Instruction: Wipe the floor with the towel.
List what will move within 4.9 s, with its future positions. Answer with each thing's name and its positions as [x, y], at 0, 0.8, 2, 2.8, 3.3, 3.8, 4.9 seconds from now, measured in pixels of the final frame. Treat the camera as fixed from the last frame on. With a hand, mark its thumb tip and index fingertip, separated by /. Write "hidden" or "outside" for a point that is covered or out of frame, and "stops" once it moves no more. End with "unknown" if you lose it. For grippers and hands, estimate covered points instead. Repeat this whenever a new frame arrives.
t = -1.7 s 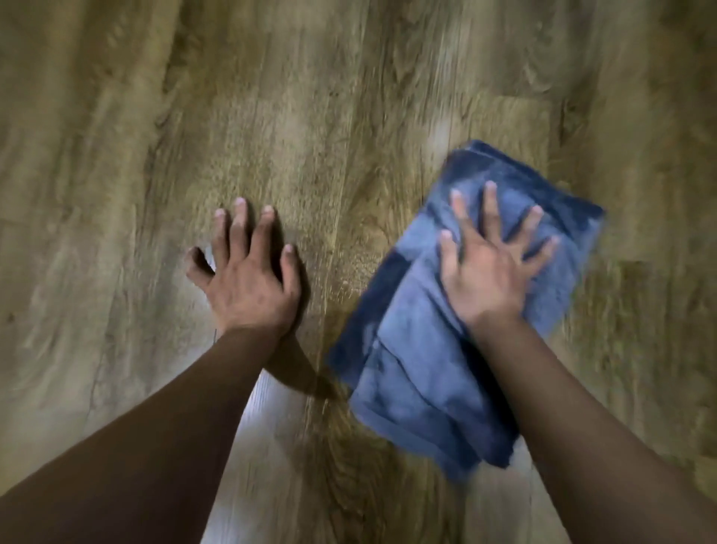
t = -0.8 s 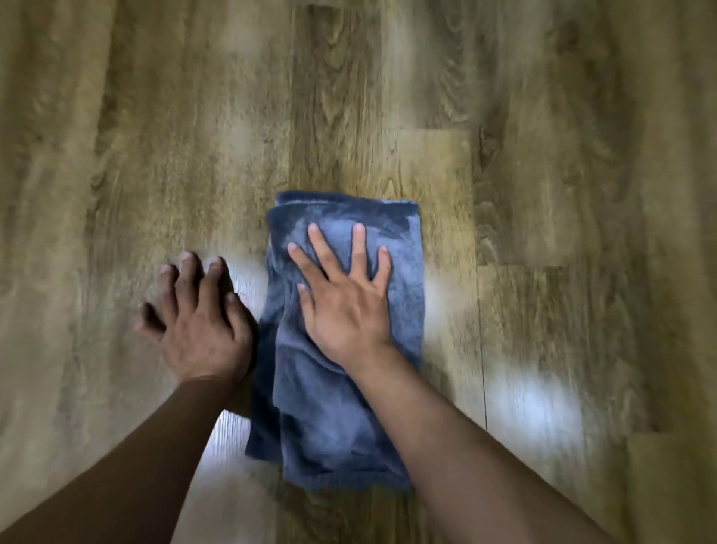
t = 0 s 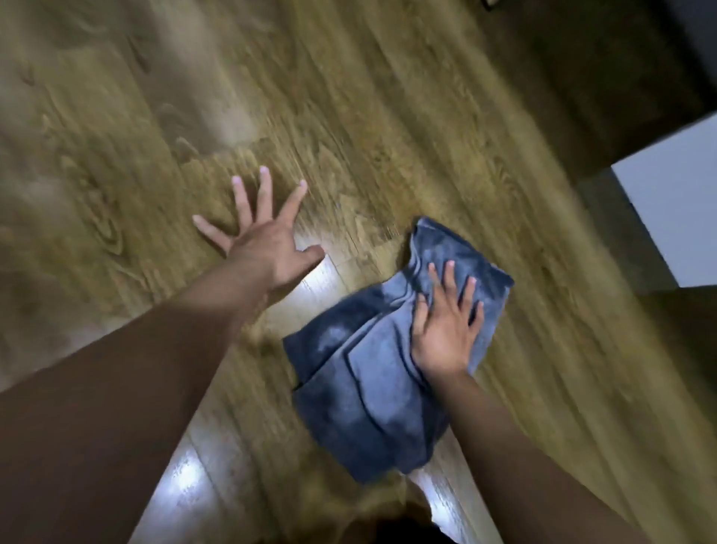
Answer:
blue towel: [394, 348] [398, 181] [317, 302] outside outside outside outside
left hand: [328, 249]/[301, 183] [309, 161]/[253, 108] [130, 252]/[117, 223] outside outside outside outside
right hand: [419, 298]/[434, 267] [394, 113]/[406, 92] [257, 269]/[250, 235] outside outside outside outside

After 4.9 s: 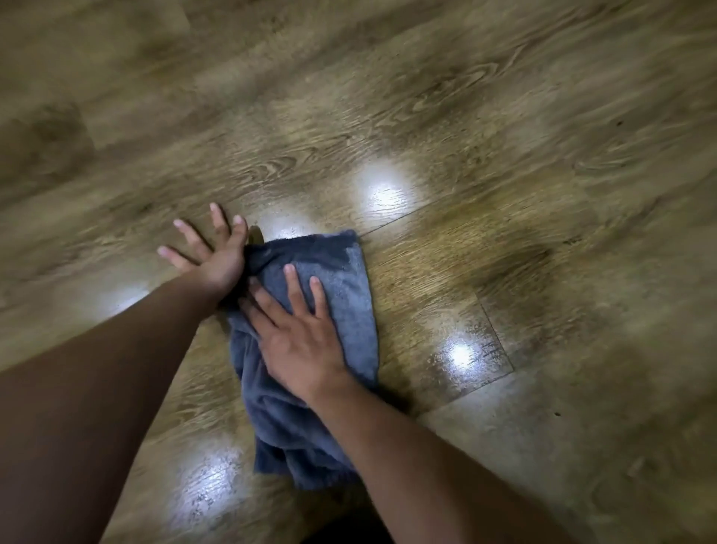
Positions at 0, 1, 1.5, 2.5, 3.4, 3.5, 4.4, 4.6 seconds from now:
blue towel: [306, 353] [348, 336] [174, 304] [267, 383] [210, 383] [213, 386] [384, 382] [299, 396]
left hand: [241, 221]/[223, 211] [250, 237]/[226, 207] outside [141, 278]/[105, 241] [147, 271]/[122, 244] [140, 268]/[123, 243] [169, 298]/[103, 242] [169, 297]/[101, 241]
right hand: [266, 333]/[252, 295] [304, 313]/[298, 272] [112, 268]/[105, 231] [253, 343]/[236, 304] [170, 368]/[153, 328] [176, 369]/[154, 334] [361, 337]/[365, 298] [268, 362]/[263, 320]

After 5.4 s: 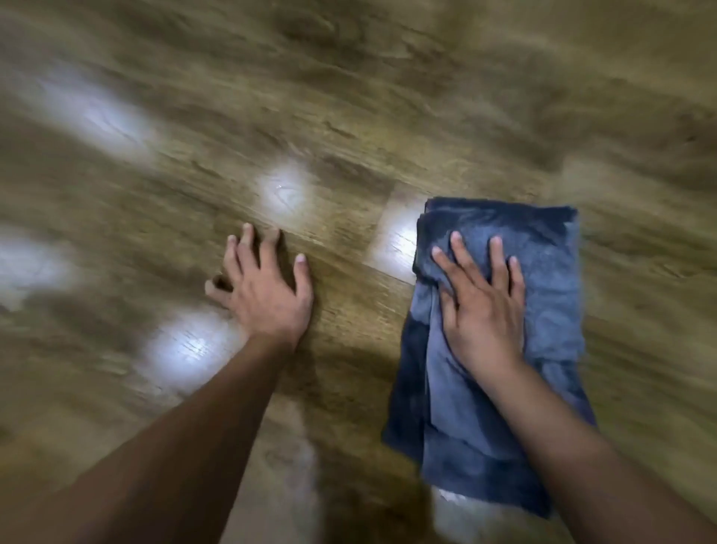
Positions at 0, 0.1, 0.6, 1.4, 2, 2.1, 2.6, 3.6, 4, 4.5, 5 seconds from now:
blue towel: [495, 353] [431, 297] [393, 309] [420, 326] [425, 339] [423, 338] [418, 338] outside [347, 537] [281, 532] outside
left hand: [298, 260]/[276, 238] [292, 260]/[273, 239] [277, 259]/[272, 238] [293, 261]/[274, 243] [296, 265]/[276, 247] [297, 264]/[277, 247] [300, 267]/[278, 249] outside/[92, 510] outside outside outside
right hand: [434, 279]/[431, 242] [380, 238]/[376, 201] [343, 295]/[326, 264] [358, 260]/[357, 225] [362, 310]/[353, 278] [359, 310]/[355, 271] [358, 310]/[351, 269] outside [286, 474]/[275, 436] [187, 500]/[173, 463] outside

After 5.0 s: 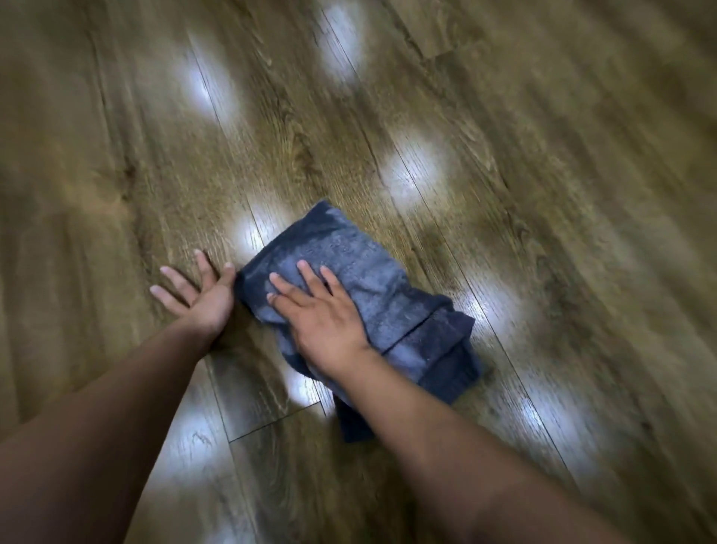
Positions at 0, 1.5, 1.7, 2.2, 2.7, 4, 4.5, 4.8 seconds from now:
blue towel: [358, 316] [423, 339] [572, 383] [687, 446] [537, 458] [585, 441] [388, 447] [388, 347]
left hand: [244, 263]/[204, 250] [357, 286]/[321, 234] [470, 350]/[485, 305] [439, 333]/[414, 276] [504, 338]/[498, 291] [358, 312]/[336, 271] [195, 346]/[126, 335] [195, 354]/[125, 332]
right hand: [299, 312]/[279, 286] [370, 346]/[353, 320] [521, 378]/[505, 338] [661, 403]/[665, 384] [458, 472]/[464, 437] [481, 401]/[478, 363] [316, 483]/[279, 455] [332, 301]/[316, 271]

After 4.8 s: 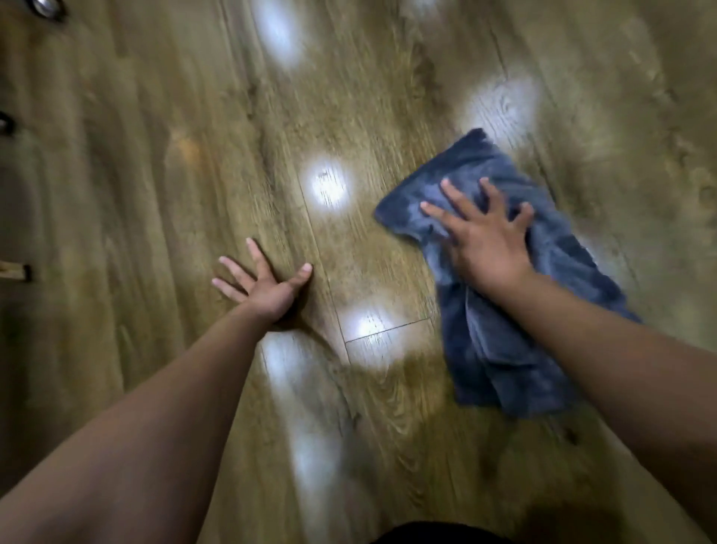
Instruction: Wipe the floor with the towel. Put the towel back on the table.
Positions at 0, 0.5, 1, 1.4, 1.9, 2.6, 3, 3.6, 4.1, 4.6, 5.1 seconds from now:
blue towel: [502, 275] [433, 291] [451, 187] [399, 208] [448, 227] [535, 303] [659, 293] hidden hidden hidden hidden
left hand: [315, 264]/[254, 241] [306, 262]/[255, 236] [287, 257]/[251, 238] [286, 257]/[252, 236] [286, 257]/[251, 237] [371, 261]/[355, 239] [690, 408]/[569, 314] unknown
right hand: [446, 225]/[432, 194] [343, 330]/[329, 305] [387, 133]/[386, 115] [335, 210]/[310, 193] [407, 211]/[396, 190] [543, 239]/[519, 215] outside/[664, 214] unknown

